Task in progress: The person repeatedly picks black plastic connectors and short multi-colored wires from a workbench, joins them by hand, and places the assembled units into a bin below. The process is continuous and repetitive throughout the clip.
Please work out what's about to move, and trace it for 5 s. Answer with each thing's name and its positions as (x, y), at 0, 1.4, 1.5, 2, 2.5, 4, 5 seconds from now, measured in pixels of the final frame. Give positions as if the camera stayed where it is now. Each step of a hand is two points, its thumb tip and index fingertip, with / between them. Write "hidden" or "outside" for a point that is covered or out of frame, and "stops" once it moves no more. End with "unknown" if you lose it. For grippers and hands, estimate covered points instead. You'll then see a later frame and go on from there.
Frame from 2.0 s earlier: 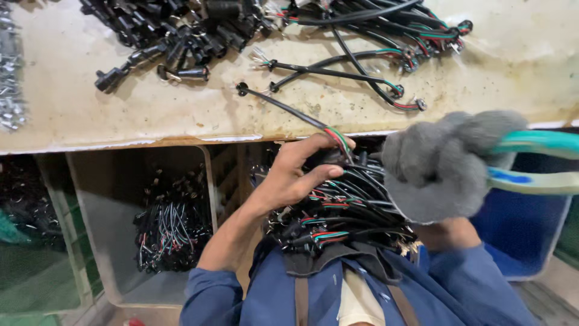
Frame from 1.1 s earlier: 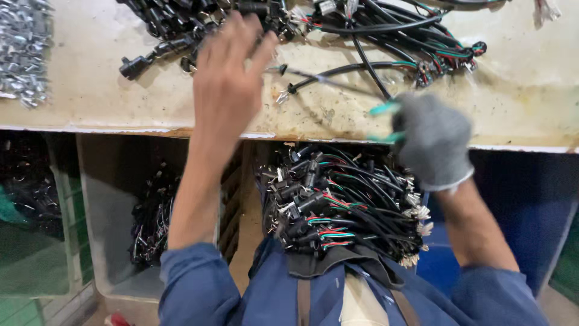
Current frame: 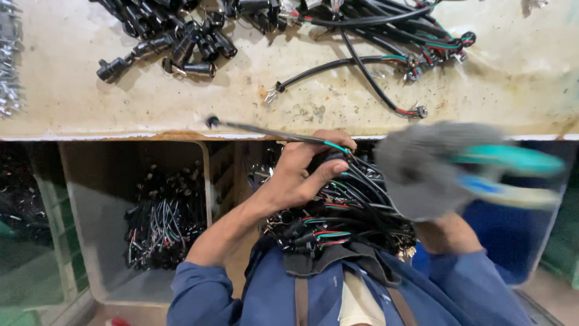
teal-handled pliers: (484, 172) (431, 111) (447, 137) (504, 166) (433, 93) (435, 129) (348, 167)
black cable with colored wires: (365, 72) (364, 64) (365, 74) (344, 90) (337, 107) hidden hidden
black cable with colored wires: hidden hidden hidden hidden hidden (369, 60) (296, 116)
black plastic connector: hidden (327, 136) (339, 150) (340, 165) (310, 176) hidden hidden
black plastic connector: hidden hidden hidden hidden hidden (338, 146) (315, 166)
left hand: (344, 167)/(349, 147) (326, 141)/(342, 132) (341, 152)/(354, 144) (347, 176)/(354, 154) (338, 191)/(357, 155) (334, 157)/(343, 139) (334, 168)/(331, 145)
right hand: (377, 170)/(384, 169) (401, 118)/(413, 116) (406, 122)/(412, 129) (421, 156)/(411, 180) (375, 83)/(385, 100) (394, 124)/(401, 115) (355, 164)/(362, 144)

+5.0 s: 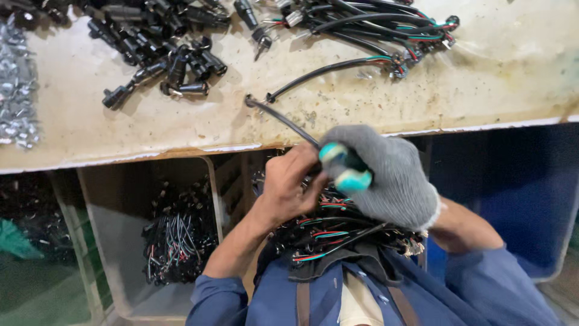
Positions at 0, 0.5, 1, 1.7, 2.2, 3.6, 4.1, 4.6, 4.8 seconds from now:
teal-handled pliers: (344, 168) (470, 169) (383, 1) (358, 115) (343, 211) (369, 128) (344, 130) (367, 169) (461, 153)
black cable with colored wires: (289, 123) (296, 142) (364, 219) hidden hidden hidden hidden hidden hidden
black cable with colored wires: hidden hidden hidden (321, 67) (317, 88) hidden hidden hidden hidden
black cable with colored wires: (327, 68) (327, 68) (327, 68) (327, 68) (327, 68) (303, 102) (315, 120) (314, 82) (311, 89)
black plastic connector: (313, 168) (318, 184) (301, 243) hidden hidden hidden hidden hidden hidden
black plastic connector: (247, 15) (247, 15) (247, 15) (243, 28) (318, 158) hidden hidden hidden hidden
black plastic connector: (214, 62) (214, 62) (214, 62) (214, 62) (214, 62) (208, 64) (282, 113) (317, 155) (317, 161)
left hand: (332, 169)/(326, 148) (337, 193)/(338, 162) (316, 267)/(314, 231) (251, 32)/(245, 12) (328, 160)/(336, 146) (199, 75)/(211, 52) (274, 116)/(290, 92) (327, 152)/(332, 138) (324, 161)/(333, 150)
right hand: (350, 163)/(356, 144) (400, 174)/(397, 171) (409, 5)/(410, 1) (371, 114)/(374, 103) (347, 182)/(335, 176) (375, 131)/(365, 112) (358, 124)/(356, 114) (344, 150)/(347, 148) (394, 141)/(394, 163)

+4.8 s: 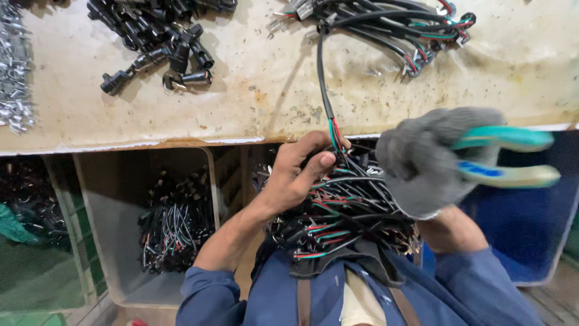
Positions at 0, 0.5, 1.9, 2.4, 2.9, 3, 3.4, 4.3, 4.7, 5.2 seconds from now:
teal-handled pliers: (479, 156) (467, 72) (369, 169) (457, 116) (415, 26) (462, 16) (400, 105) (429, 156) (459, 136) (434, 77)
black cable with colored wires: (323, 83) (343, 90) hidden hidden hidden hidden hidden hidden hidden hidden
black cable with colored wires: hidden hidden (328, 79) (319, 91) (424, 256) (416, 228) hidden hidden hidden hidden
black cable with colored wires: hidden hidden hidden hidden hidden hidden (378, 53) (385, 67) (288, 121) (350, 110)
black plastic connector: (326, 158) (341, 165) hidden hidden hidden hidden hidden hidden hidden hidden
black plastic connector: (195, 78) (195, 78) (322, 154) (321, 163) (318, 211) hidden hidden hidden hidden hidden
black plastic connector: hidden hidden hidden hidden hidden hidden hidden (339, 144) (326, 148) (349, 179)
left hand: (333, 158)/(343, 147) (353, 176)/(352, 110) (336, 162)/(338, 130) (335, 174)/(336, 145) (325, 228)/(346, 189) (318, 259)/(329, 217) (209, 17)/outside (343, 159)/(353, 138) (338, 161)/(341, 135) (334, 180)/(359, 143)
right hand: (410, 141)/(407, 163) (410, 109)/(403, 118) (343, 150)/(344, 143) (374, 128)/(375, 119) (406, 32)/(421, 13) (470, 21)/(467, 4) (401, 106)/(415, 95) (371, 154)/(380, 136) (404, 133)/(411, 121) (384, 88)/(385, 95)

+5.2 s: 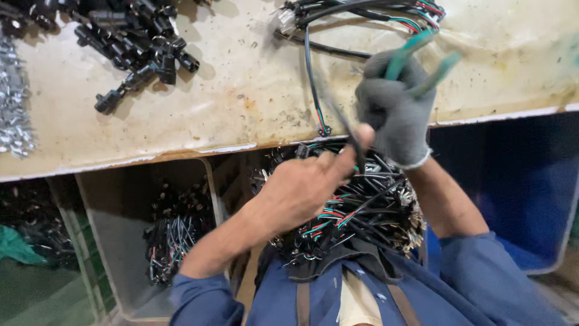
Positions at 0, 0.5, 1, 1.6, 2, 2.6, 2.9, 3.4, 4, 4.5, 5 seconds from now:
teal-handled pliers: (414, 71) (368, 106) (378, 97) (414, 81) (379, 156) (376, 77) (362, 46) (375, 63) (387, 81) (395, 70) (397, 70)
black cable with colored wires: (337, 109) (321, 170) (321, 170) hidden hidden hidden hidden hidden hidden hidden hidden
black cable with colored wires: (311, 77) (330, 55) (333, 47) (345, 53) (311, 89) (312, 104) (409, 215) hidden hidden hidden hidden
black cable with colored wires: (342, 52) (342, 52) (342, 52) (342, 52) (342, 52) (342, 52) (342, 52) (334, 56) (320, 67) stops
black plastic connector: hidden hidden hidden (307, 139) (315, 147) (300, 168) hidden hidden hidden hidden hidden
black plastic connector: (186, 61) (206, 64) (223, 67) (233, 80) (233, 80) (233, 80) (233, 80) (238, 78) (317, 162) hidden hidden
left hand: (329, 179)/(350, 141) (172, 88)/(186, 62) (237, 79)/(234, 59) (307, 144)/(321, 129) (326, 150)/(329, 133) (310, 162)/(327, 124) (318, 208)/(351, 180) (235, 89)/(235, 66) (327, 176)/(329, 165) (309, 173)/(313, 166) (307, 167)/(317, 151)
right hand: (367, 85)/(370, 91) (365, 99)/(368, 90) (382, 93)/(386, 81) (373, 101)/(377, 89) (352, 131)/(351, 131) (337, 74)/(348, 84) (355, 44)/(371, 39) (388, 73)/(394, 56) (383, 83)/(394, 65) (390, 71)/(395, 54) (382, 72)/(397, 55)

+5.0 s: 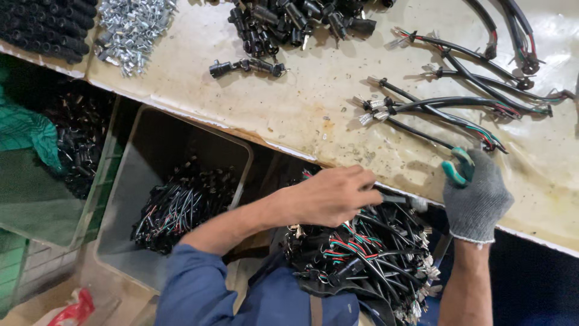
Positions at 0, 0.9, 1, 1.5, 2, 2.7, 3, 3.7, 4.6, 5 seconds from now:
teal-handled pliers: (460, 168) (461, 221) (462, 222) (532, 206) (430, 98) (423, 98) stops
bundle of assembled cables: (362, 249) (362, 249) (362, 249) (362, 249) (362, 249) (351, 245) (350, 237) (351, 250) (356, 247) (374, 240)
black cable with colored wires: (421, 134) (361, 161) (363, 156) (389, 156) (455, 222) hidden hidden hidden hidden hidden
black plastic connector: hidden (388, 196) (393, 196) (378, 205) (378, 210) hidden hidden hidden hidden hidden
left hand: (358, 208)/(374, 199) (399, 208)/(408, 197) (397, 205)/(404, 189) (393, 216)/(397, 198) (366, 225)/(386, 205) (361, 286)/(385, 253) (374, 273)/(389, 249) (355, 275)/(409, 236) (380, 267)/(411, 248) (401, 257)/(427, 227)
right hand: (449, 163)/(470, 156) (408, 194)/(411, 195) (416, 199)/(425, 196) (423, 192)/(425, 177) (416, 124)/(440, 84) (396, 194)/(401, 180) (398, 209)/(399, 195) (409, 278)/(418, 251) (394, 278)/(426, 264) (409, 279)/(447, 259)

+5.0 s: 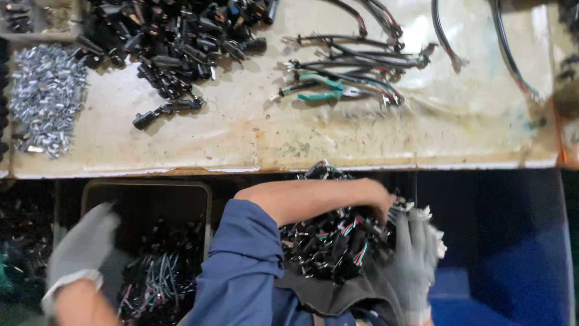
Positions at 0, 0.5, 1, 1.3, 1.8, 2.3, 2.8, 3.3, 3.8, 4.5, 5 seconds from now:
teal-handled pliers: (335, 90) (335, 90) (335, 90) (335, 90) (335, 90) (335, 90) (335, 90) (335, 90) (335, 90) (314, 79) (354, 88)
bundle of assembled cables: (348, 226) (355, 222) (339, 209) (286, 209) (94, 280) (115, 237) (112, 242) (141, 234) (141, 234) hidden hidden
left hand: (381, 233)/(393, 198) (380, 226)/(394, 188) (337, 240)/(377, 181) (264, 253)/(221, 190) (110, 272)/(106, 276) (132, 216)/(129, 234) (127, 237)/(119, 243) outside (61, 233)/(42, 228) outside (239, 43)/(234, 24)
right hand: (386, 245)/(405, 210) (386, 242)/(398, 215) (342, 215)/(340, 196) (278, 215)/(268, 202) (108, 262)/(104, 262) (149, 251)/(131, 239) (271, 143)/(259, 117) (312, 111)/(312, 85) (349, 91)/(359, 68) (321, 88)/(316, 66) (346, 72)/(357, 63)

